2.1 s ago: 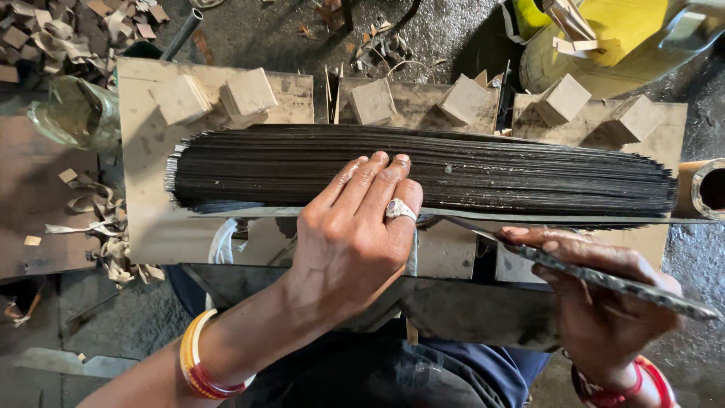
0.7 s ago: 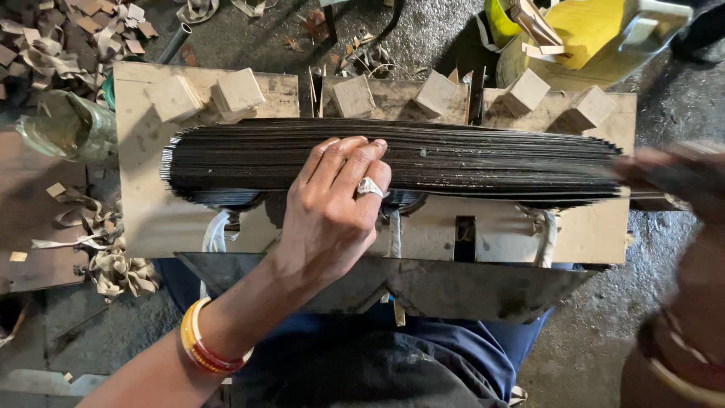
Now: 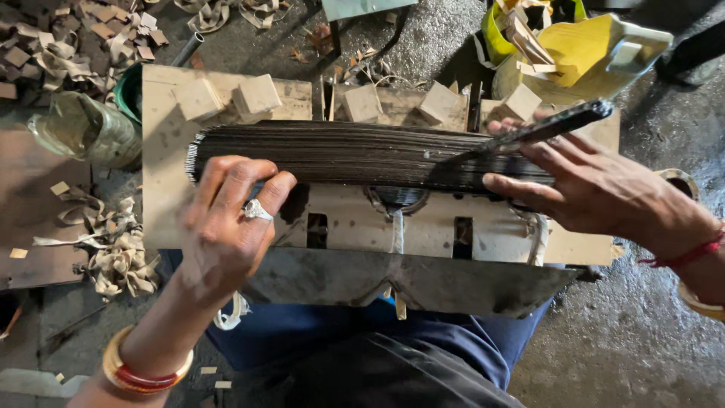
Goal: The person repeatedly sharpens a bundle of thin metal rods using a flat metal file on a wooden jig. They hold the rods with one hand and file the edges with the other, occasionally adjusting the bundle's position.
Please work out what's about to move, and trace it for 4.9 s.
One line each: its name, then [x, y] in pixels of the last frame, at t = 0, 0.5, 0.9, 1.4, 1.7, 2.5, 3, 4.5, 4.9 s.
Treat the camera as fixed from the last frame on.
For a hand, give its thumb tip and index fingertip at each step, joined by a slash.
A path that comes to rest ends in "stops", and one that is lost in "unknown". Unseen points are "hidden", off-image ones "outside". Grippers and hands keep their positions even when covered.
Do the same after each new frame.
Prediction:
thin notched steel strip: [391, 187] [393, 199] [399, 208] [397, 235] hidden hidden hidden hidden hidden
left hand: [266, 202]/[286, 174] [288, 192]/[298, 193] [281, 210]/[294, 203] [285, 258]/[293, 246] [280, 207]/[289, 196] [395, 299]/[380, 239] [403, 307]/[384, 238] [400, 286]/[403, 239] [376, 274]/[407, 256]
right hand: [522, 201]/[482, 176] [543, 192]/[480, 206] [513, 210]/[463, 214] [518, 208]/[462, 227] [498, 196]/[458, 194] [443, 302]/[455, 237] [442, 308]/[456, 240] [448, 293]/[484, 245] [488, 282]/[482, 256]

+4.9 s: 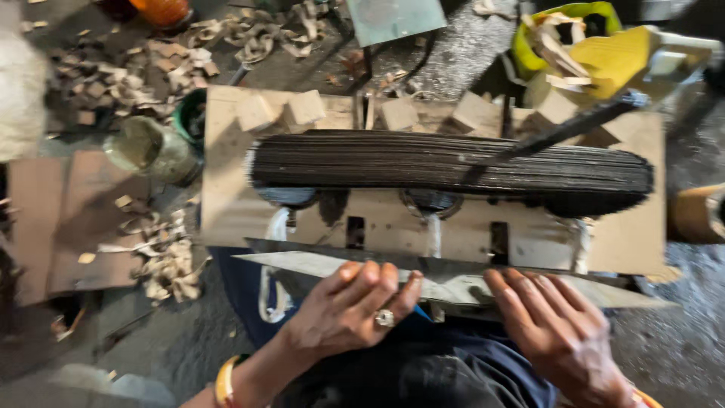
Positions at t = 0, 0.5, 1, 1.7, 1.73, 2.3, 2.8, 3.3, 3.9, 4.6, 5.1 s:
knife-like metal file with wrapped handle: [561, 134] [561, 134] [561, 134] [561, 134] [561, 134] [561, 134] [561, 134] [543, 166] [552, 273] [529, 244] [522, 263]
thin notched steel strip: [442, 286] [421, 270] [411, 229] [436, 238] [436, 239] [437, 230] [429, 232] [432, 227] [433, 215] [437, 215] [435, 221]
left hand: [394, 289]/[422, 272] [244, 228]/[245, 226] [250, 208]/[243, 211] [245, 230]/[259, 217] [246, 228]/[259, 217] [256, 213]/[262, 218] [272, 227]/[275, 229] [409, 221]/[409, 212] [401, 205]/[405, 198] [396, 216]/[407, 204] [403, 220]/[410, 209]
right hand: [508, 301]/[500, 275] [510, 304]/[494, 278] [480, 260]/[482, 247] [478, 253]/[480, 238] [478, 252]/[478, 238] [478, 237]/[474, 226] [484, 240]/[485, 224] [500, 214]/[531, 182] [539, 274]/[525, 253] [534, 252]/[532, 237] [520, 275]/[536, 272]

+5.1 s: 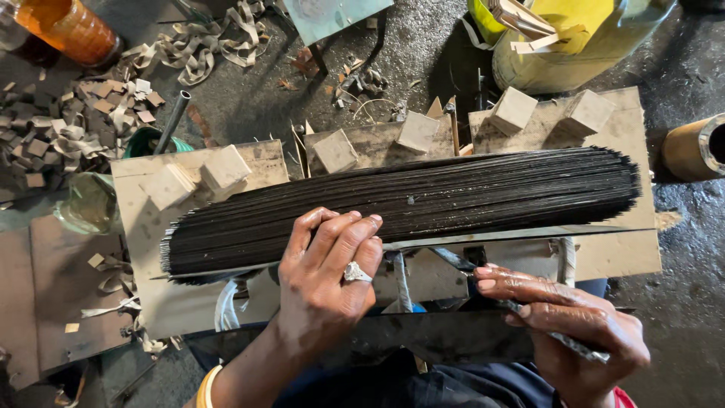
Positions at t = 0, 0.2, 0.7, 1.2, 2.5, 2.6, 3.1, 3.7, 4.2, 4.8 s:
knife-like metal file with wrapped handle: [521, 308] [520, 311] [529, 303] [620, 181] [494, 128] stops
thin notched steel strip: [406, 244] [406, 245] [399, 248] [392, 231] [368, 215] [367, 218] hidden hidden hidden hidden
thin notched steel strip: hidden hidden hidden hidden hidden hidden [376, 299] [392, 277] [382, 285] [381, 282]
left hand: [366, 248]/[372, 236] [371, 251]/[377, 240] [365, 254]/[372, 248] [349, 246]/[367, 233] [250, 231]/[253, 236] [256, 233]/[253, 238] [300, 261]/[289, 242] [381, 319]/[352, 249] [379, 317]/[352, 255] [372, 329]/[351, 262]
right hand: [517, 303]/[537, 299] [526, 316]/[544, 306] [533, 299]/[543, 299] [562, 177]/[579, 158] [495, 193]/[482, 205] [502, 195]/[484, 208] [453, 238]/[441, 220] [421, 316]/[423, 245] [407, 312]/[410, 248] [408, 307]/[408, 248]

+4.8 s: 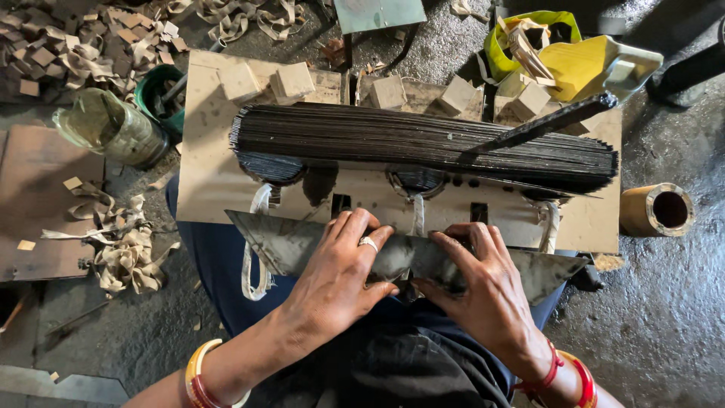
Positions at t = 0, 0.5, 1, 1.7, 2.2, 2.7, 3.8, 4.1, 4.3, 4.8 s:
thin notched steel strip: [410, 253] [412, 253] [409, 257] [414, 248] [408, 266] [432, 245] [428, 213] [438, 210] [432, 211] [427, 212]
left hand: [390, 294]/[389, 231] [392, 286]/[386, 226] [392, 288]/[383, 225] [394, 286]/[390, 219] [367, 274]/[379, 253] [365, 265]/[371, 249] [388, 221]/[398, 200] [390, 214]/[403, 204] [396, 227]/[416, 204] [415, 200]/[412, 207]
right hand: [422, 284]/[434, 234] [420, 285]/[433, 233] [420, 283]/[430, 233] [428, 278]/[442, 228] [444, 278]/[442, 248] [608, 223]/[605, 214] [600, 197]/[591, 193] [590, 212]/[587, 205] [594, 224]/[600, 221] [601, 252]/[591, 241]

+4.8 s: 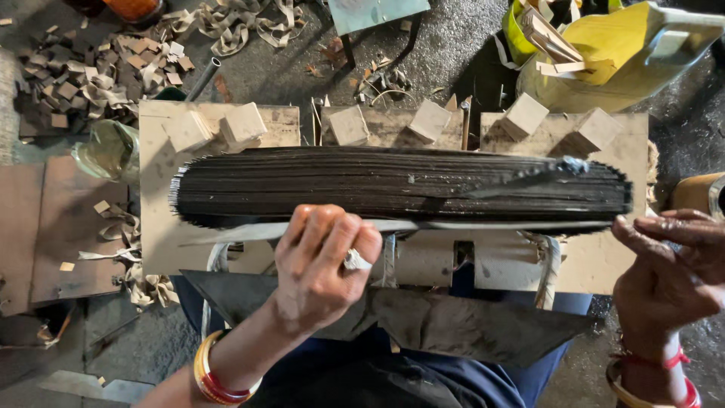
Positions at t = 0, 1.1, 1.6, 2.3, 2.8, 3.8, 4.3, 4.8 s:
knife-like metal file with wrapped handle: [527, 179] [548, 241] [493, 254] [496, 219] [493, 257] [518, 194] stops
thin notched steel strip: [397, 226] [390, 193] [396, 188] [397, 193] [397, 198] [386, 231] [388, 244] hidden
left hand: [368, 223]/[361, 236] [369, 185]/[365, 184] [375, 184]/[366, 190] [374, 184]/[365, 192] [385, 196]/[380, 189] [250, 237]/[262, 227] [259, 242]/[266, 242] [250, 245]/[261, 235]
right hand: [640, 236]/[623, 225] [545, 228]/[531, 206] [502, 241]/[500, 240] [490, 211]/[478, 208] [500, 250]/[472, 234] [530, 245]/[472, 231] [491, 250]/[439, 245] [479, 227]/[431, 232]

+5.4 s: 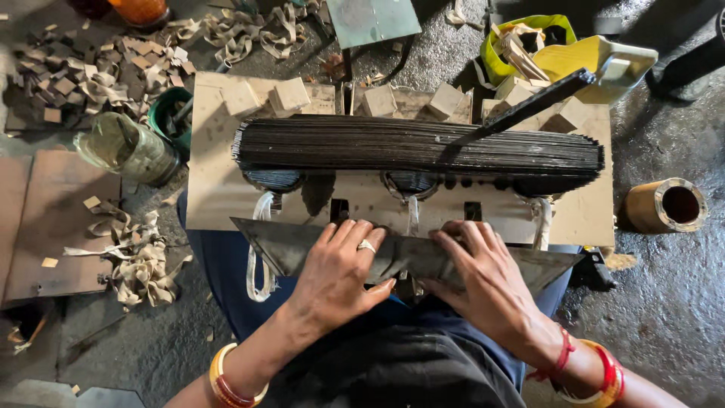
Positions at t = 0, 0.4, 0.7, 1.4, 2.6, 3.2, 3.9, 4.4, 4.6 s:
thin notched steel strip: [408, 253] [407, 252] [406, 250] [398, 251] [390, 199] [406, 201] [421, 203] stops
left hand: [391, 285]/[380, 231] [389, 282]/[379, 232] [391, 281]/[382, 225] [296, 243]/[307, 223] [202, 157]/[204, 157] [228, 174]/[235, 178] [398, 200]/[407, 188] [403, 213]/[408, 203] [404, 201]/[413, 190]
right hand: [429, 284]/[437, 231] [417, 287]/[434, 237] [416, 276]/[437, 230] [453, 264]/[442, 249] [426, 223]/[419, 194] [456, 213]/[459, 206] [454, 212]/[462, 204] [452, 217]/[460, 208] [459, 222]/[461, 204]

